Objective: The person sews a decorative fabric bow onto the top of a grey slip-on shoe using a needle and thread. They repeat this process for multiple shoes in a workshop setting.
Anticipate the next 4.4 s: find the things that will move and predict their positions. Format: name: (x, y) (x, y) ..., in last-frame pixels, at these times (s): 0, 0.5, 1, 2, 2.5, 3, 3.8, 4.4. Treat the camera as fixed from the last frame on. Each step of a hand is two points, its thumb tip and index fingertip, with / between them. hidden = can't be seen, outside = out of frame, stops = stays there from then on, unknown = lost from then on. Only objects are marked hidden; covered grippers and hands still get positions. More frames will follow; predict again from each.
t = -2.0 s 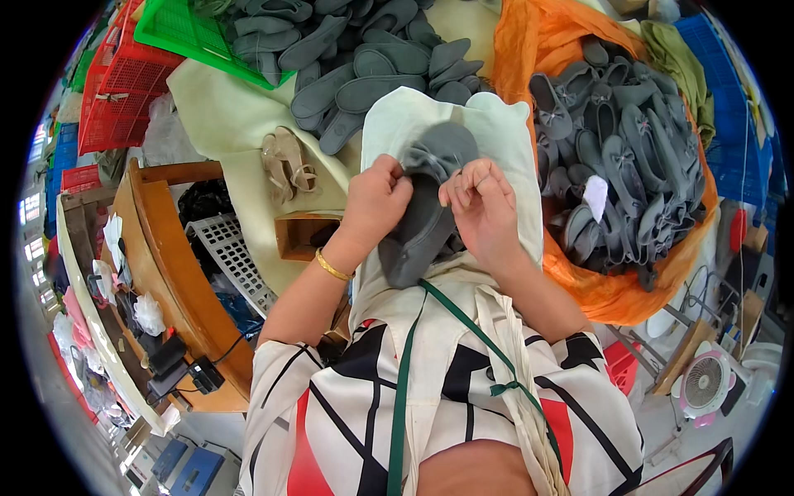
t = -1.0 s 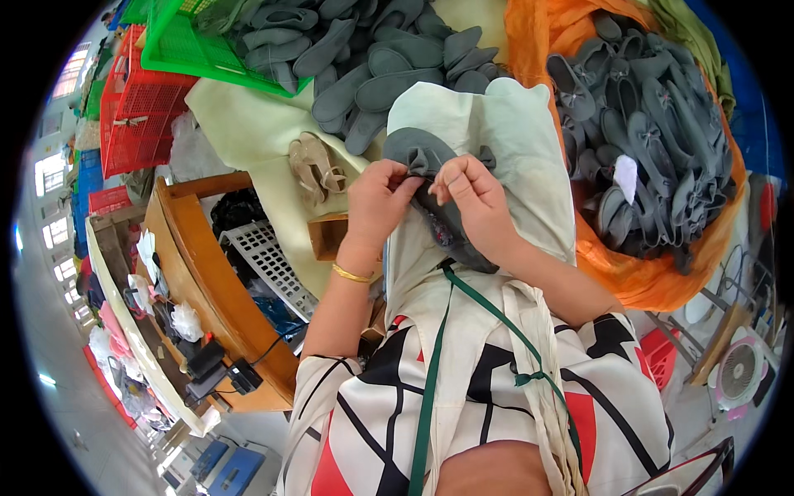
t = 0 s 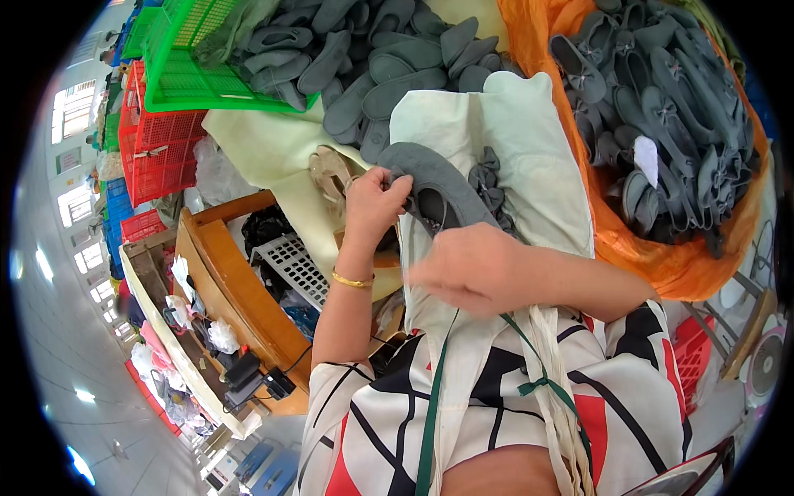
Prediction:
sewing needle with thread: (420, 189) (419, 187) (419, 188) (419, 179) (417, 179) (409, 172) (400, 143) (407, 130)
left hand: (404, 180)/(399, 190) (404, 182)/(403, 186) (405, 182)/(405, 184) (406, 177)/(407, 183) (404, 176)/(405, 185) (407, 178)/(410, 184) (397, 186)/(407, 217) (384, 183)/(388, 197)
right hand: (431, 285)/(418, 277) (433, 192)/(435, 189) (434, 195)/(432, 189) (440, 183)/(441, 182) (434, 182)/(434, 179) (422, 170)/(424, 170) (403, 141)/(408, 158) (521, 80)/(517, 89)

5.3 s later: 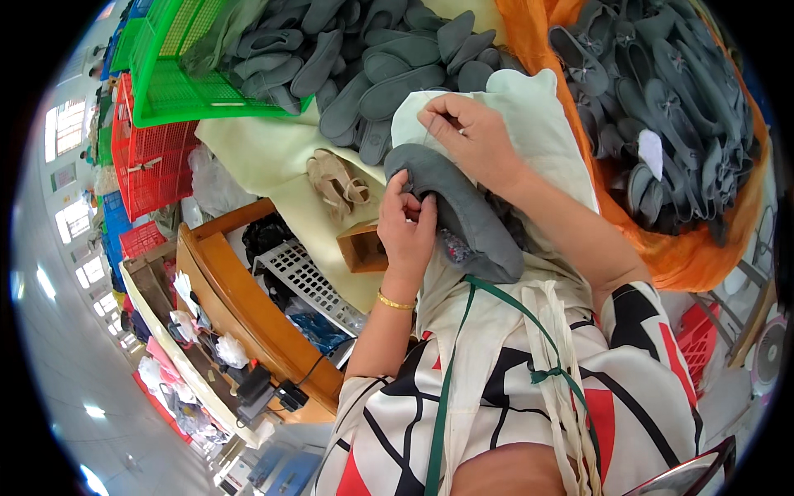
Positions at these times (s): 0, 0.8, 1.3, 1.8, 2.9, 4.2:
grey slip-on shoe with bow: (457, 211) (447, 202) (478, 258) (487, 258) (472, 268) (486, 255)
sewing needle with thread: (422, 114) (473, 187) (520, 232) (511, 285) (486, 225) (536, 352)
left hand: (431, 202)/(405, 173) (449, 140)/(458, 126) (484, 224)/(505, 207) (507, 233)/(496, 236) (490, 222)/(490, 222) (499, 220)/(491, 195)
right hand: (425, 123)/(425, 126) (508, 127)/(500, 165) (536, 226)/(531, 230) (522, 308)/(520, 303) (496, 222)/(495, 219) (547, 357)/(542, 350)

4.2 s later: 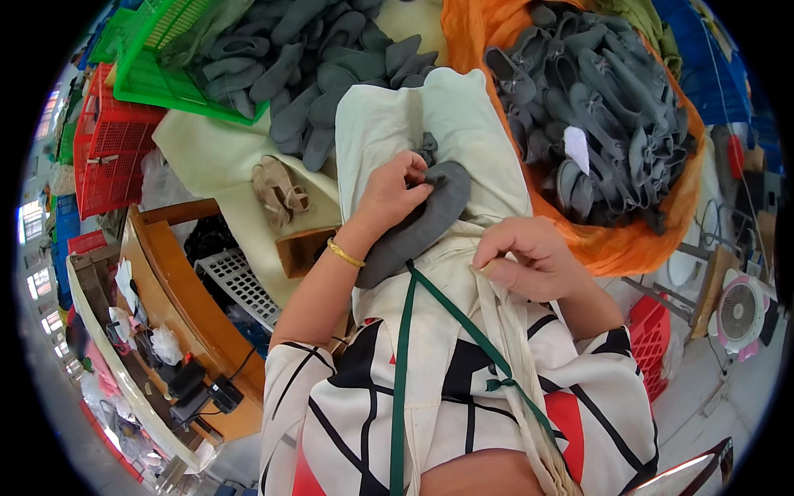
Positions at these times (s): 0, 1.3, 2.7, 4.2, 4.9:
thread snips on green strap: hidden hidden hidden (448, 240) (459, 190)
sewing needle with thread: (475, 268) (427, 189) (477, 170) hidden hidden
left hand: (430, 189)/(422, 168) (425, 189)/(422, 194) (425, 197)/(422, 197) (429, 166)/(427, 169) (426, 167)/(427, 171)
right hand: (488, 272)/(481, 265) (438, 185)/(435, 181) (493, 156)/(492, 158) (456, 238)/(469, 230) (465, 206)/(472, 198)

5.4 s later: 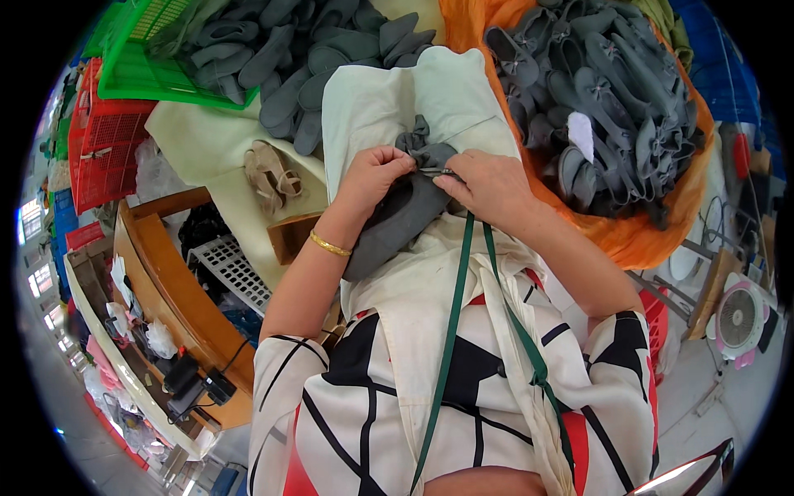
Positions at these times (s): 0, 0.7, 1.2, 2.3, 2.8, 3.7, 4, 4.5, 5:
grey slip-on shoe with bow: (399, 216) (400, 215) (419, 204) (427, 186) (381, 182) (630, 121) (649, 154) stops
thread snips on green strap: (439, 174) (434, 176) (442, 221) stops
left hand: (411, 161)/(414, 164) (412, 161)/(414, 165) (415, 203)/(411, 202) (403, 204)/(412, 196) (363, 225)/(372, 205) (357, 156)/(353, 156) (333, 151)/(327, 152) (348, 124)/(319, 109) (348, 124)/(330, 127)
right hand: (442, 182)/(460, 177) (437, 186)/(454, 179) (485, 146)/(479, 152) (464, 160)/(471, 148) (428, 198)/(433, 180) (655, 192)/(642, 178) (658, 232)/(660, 242) (612, 251)/(605, 260) (599, 244)/(594, 249)

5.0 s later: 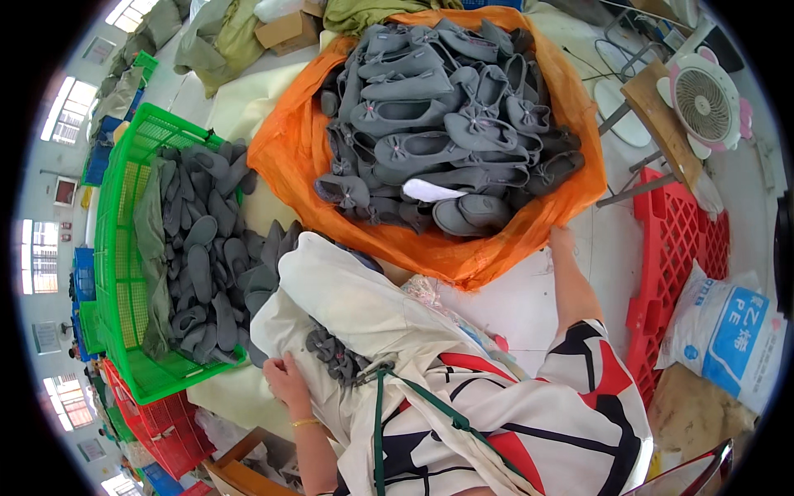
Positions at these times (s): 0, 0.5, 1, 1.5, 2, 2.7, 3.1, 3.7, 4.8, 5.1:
grey fabric bow: hidden hidden hidden (311, 357) (312, 357) (296, 366) (294, 371) (299, 390) (307, 398) (305, 395)
large orange sack of shoes: (434, 143) (451, 132) (445, 133) (453, 136) stops
left hand: (288, 355)/(282, 363) (283, 353)/(277, 358) (267, 364)/(267, 371) (297, 361)/(291, 357) (307, 364)/(300, 363) (302, 375)/(299, 365) (303, 379)/(297, 370) (303, 396)/(289, 388) (314, 401)/(300, 392) (314, 400)/(305, 391)
right hand: (553, 222)/(556, 229) (611, 225)/(605, 230) (575, 201)/(574, 200) (367, 294)/(366, 289) (326, 355)/(334, 349) (298, 362)/(303, 356) (294, 359)/(295, 356) (311, 379)/(308, 379) (315, 391)/(321, 390) (305, 390)/(316, 390)

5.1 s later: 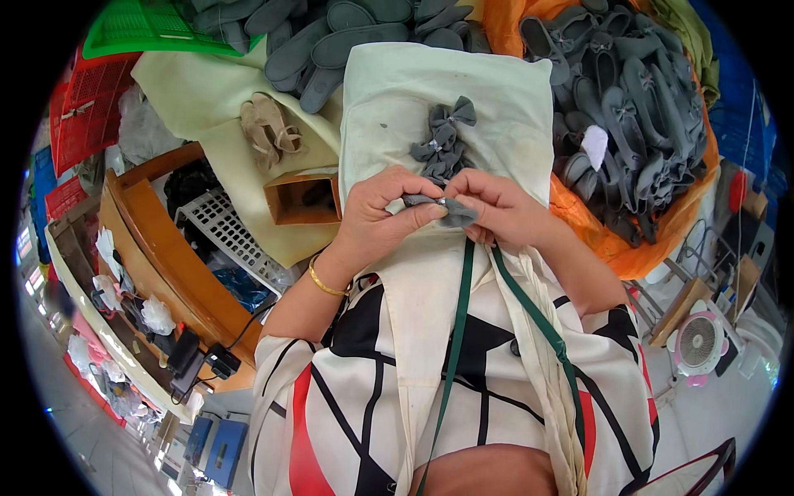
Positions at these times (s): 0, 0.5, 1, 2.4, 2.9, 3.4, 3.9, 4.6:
grey slip-on shoe: (357, 40) (357, 40) (357, 40) (361, 43) (372, 66) (327, 95) (366, 177) (382, 152)
grey fabric bow: (442, 206) (436, 195) (422, 206) (495, 79) (487, 74) (470, 89) (449, 119) (390, 166)
sewing needle with thread: (443, 198) (442, 190) hidden (511, 76) (506, 72) (486, 86) (470, 112) (407, 166)
left hand: (434, 214)/(436, 196) (439, 206)/(436, 194) (436, 213)/(435, 195) (340, 43)/(334, 37) (358, 84)/(353, 71) (342, 103)/(310, 122) (377, 170)/(376, 181) (392, 147)/(392, 133)
right hand: (460, 206)/(452, 208) (450, 194)/(448, 190) (443, 206)/(451, 203) (514, 88)/(517, 89) (503, 86)/(507, 85) (490, 89)/(489, 94) (475, 112)/(468, 118) (415, 173)/(413, 163)

